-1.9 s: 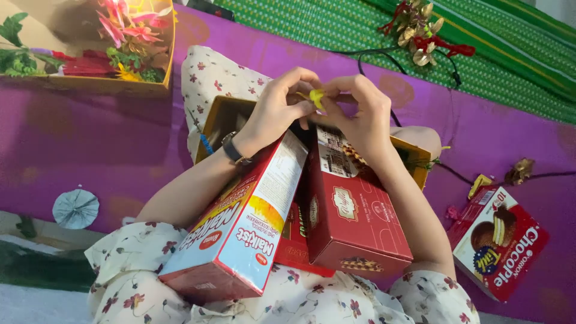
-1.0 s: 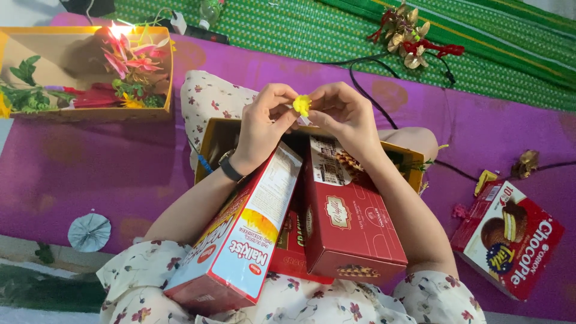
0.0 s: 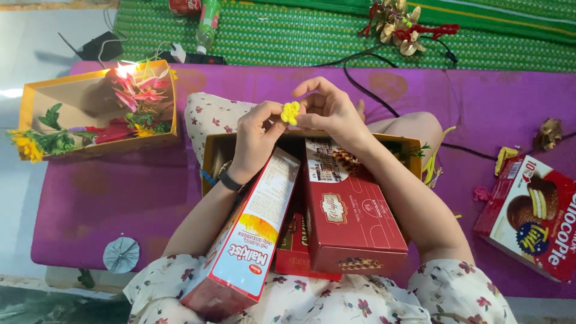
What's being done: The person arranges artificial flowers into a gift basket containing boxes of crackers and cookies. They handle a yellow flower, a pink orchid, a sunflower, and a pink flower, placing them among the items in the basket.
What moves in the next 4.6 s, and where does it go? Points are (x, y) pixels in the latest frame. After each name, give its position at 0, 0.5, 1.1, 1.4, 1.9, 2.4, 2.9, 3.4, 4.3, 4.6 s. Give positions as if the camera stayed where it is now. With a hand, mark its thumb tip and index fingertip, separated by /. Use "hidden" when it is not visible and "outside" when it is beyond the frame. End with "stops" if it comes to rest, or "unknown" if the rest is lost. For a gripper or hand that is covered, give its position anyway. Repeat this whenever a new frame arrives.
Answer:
small yellow artificial flower: (290, 112) (286, 106) (286, 106) (288, 107) (291, 108) (271, 93) (278, 99) (278, 100) (283, 99) (287, 100)
left hand: (289, 115)/(289, 115) (288, 109)/(285, 112) (290, 112)/(288, 114) (290, 114)/(289, 114) (289, 114)/(287, 116) (270, 99)/(271, 105) (279, 104)/(279, 107) (278, 106)/(278, 106) (281, 105)/(286, 107) (282, 108)/(288, 108)
right hand: (295, 121)/(298, 92) (294, 124)/(296, 88) (288, 122)/(290, 91) (291, 116)/(294, 97) (283, 126)/(286, 96) (281, 127)/(285, 112) (288, 113)/(289, 118) (292, 108)/(291, 116) (290, 109)/(293, 112) (292, 108)/(297, 112)

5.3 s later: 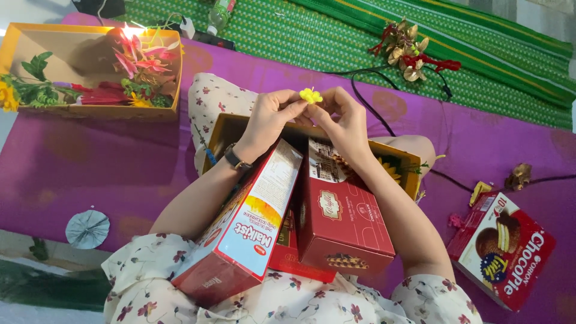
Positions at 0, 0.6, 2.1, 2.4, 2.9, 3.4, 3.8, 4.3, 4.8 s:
small yellow artificial flower: (311, 96) (307, 92) hidden (308, 121) (321, 129) (306, 100) (307, 93) (302, 89) (305, 96)
left hand: (308, 101)/(313, 105) (304, 98)/(306, 105) (300, 114)/(301, 115) (301, 116)/(298, 119) (315, 128)/(316, 132) (301, 102)/(303, 106) (298, 95)/(298, 101) (295, 94)/(291, 99) (299, 102)/(297, 108)
right hand: (312, 108)/(316, 104) (311, 106)/(315, 102) (302, 108)/(305, 112) (308, 111)/(311, 111) (325, 115)/(323, 115) (310, 108)/(311, 106) (308, 104)/(310, 108) (302, 106)/(303, 104) (304, 102)/(305, 104)

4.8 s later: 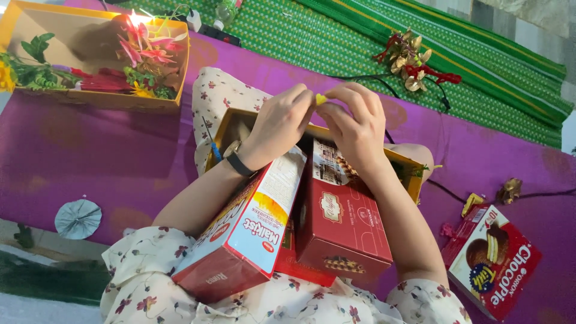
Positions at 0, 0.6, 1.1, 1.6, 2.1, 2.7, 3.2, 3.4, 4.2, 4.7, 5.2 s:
small yellow artificial flower: (320, 99) (332, 139) (326, 116) (319, 99) (325, 89) (374, 38) (364, 42) (358, 57) (359, 77) (355, 73) (360, 64)
left hand: (312, 104)/(311, 110) (329, 128)/(320, 132) (321, 116)/(324, 117) (314, 98)/(316, 103) (322, 89)/(324, 94) (366, 48)/(366, 40) (360, 41)/(355, 51) (356, 50)/(354, 54) (359, 65)/(361, 60) (349, 70)/(355, 64) (358, 58)/(361, 56)
right hand: (319, 104)/(321, 107) (333, 130)/(336, 130) (331, 114)/(328, 110) (324, 103)/(326, 102) (327, 95)/(331, 93) (373, 53)/(375, 51) (358, 51)/(366, 54) (351, 68)/(361, 65) (359, 82)/(363, 75) (356, 81)/(363, 72) (362, 70)/(365, 70)

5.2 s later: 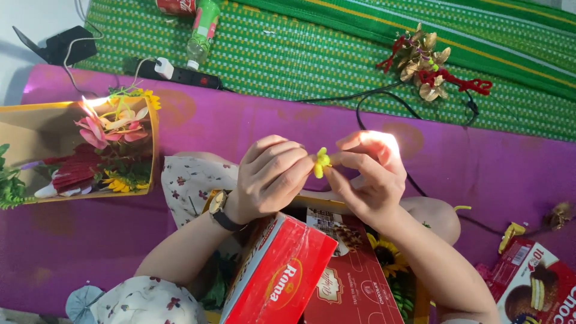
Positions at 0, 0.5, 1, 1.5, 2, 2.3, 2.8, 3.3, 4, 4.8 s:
small yellow artificial flower: (321, 162) (324, 162) (322, 166) (322, 166) (316, 157) (318, 154) (321, 147) (322, 148) (318, 140) (315, 141)
left hand: (314, 162)/(319, 156) (315, 162)/(320, 156) (314, 167)/(319, 159) (315, 164)/(318, 157) (303, 156)/(310, 149) (314, 156)/(311, 150) (313, 154)/(316, 150) (314, 152)/(314, 155) (322, 154)/(314, 140) (316, 145)/(317, 138)
right hand: (327, 164)/(332, 162) (325, 165)/(331, 162) (324, 166)/(330, 166) (327, 164)/(332, 166) (328, 168)/(343, 147) (326, 160)/(335, 149) (329, 153)/(335, 144) (339, 141)/(332, 134) (331, 140)/(330, 130) (321, 152)/(326, 132)

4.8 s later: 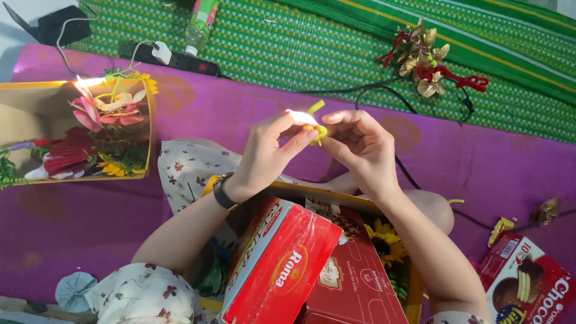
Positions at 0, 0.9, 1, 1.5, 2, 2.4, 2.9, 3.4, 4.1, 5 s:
small yellow artificial flower: (316, 130) (316, 128) (314, 130) (315, 127) (320, 119) (321, 119) (316, 123) (319, 120) (321, 120) (315, 112)
left hand: (318, 133)/(319, 127) (313, 130)/(312, 124) (312, 130)/(312, 125) (313, 131)/(322, 122) (315, 127)/(324, 122) (316, 131)/(319, 129) (313, 127)/(315, 126) (315, 126)/(315, 122) (316, 124)/(316, 128) (311, 117)/(309, 113)
right hand: (322, 141)/(328, 121) (328, 133)/(325, 129) (325, 134)/(322, 133) (324, 135)/(322, 135) (327, 128)/(326, 129) (325, 130)/(325, 132) (318, 131)/(320, 134) (315, 132)/(315, 134) (328, 125)/(327, 127) (325, 124)/(325, 120)

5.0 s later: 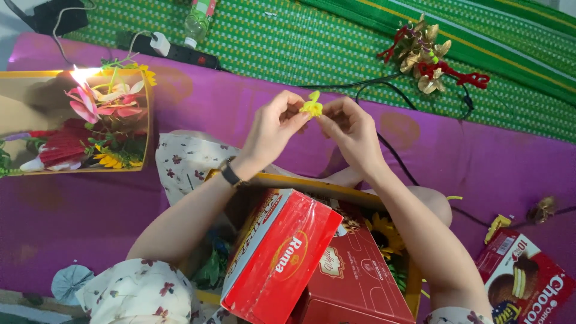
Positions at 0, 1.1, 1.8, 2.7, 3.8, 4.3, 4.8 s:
small yellow artificial flower: (312, 107) (309, 118) (306, 118) (307, 114) (310, 125) (312, 121) (312, 127)
left hand: (308, 113)/(306, 108) (303, 117)/(305, 113) (299, 115)/(303, 118) (303, 114)/(304, 115) (307, 123)/(308, 120) (302, 121)/(307, 116) (307, 123)/(309, 122)
right hand: (322, 119)/(322, 115) (317, 120)/(316, 126) (312, 124)/(314, 129) (318, 119)/(320, 119) (322, 118)/(318, 118) (320, 118)/(317, 114) (320, 125)/(318, 120)

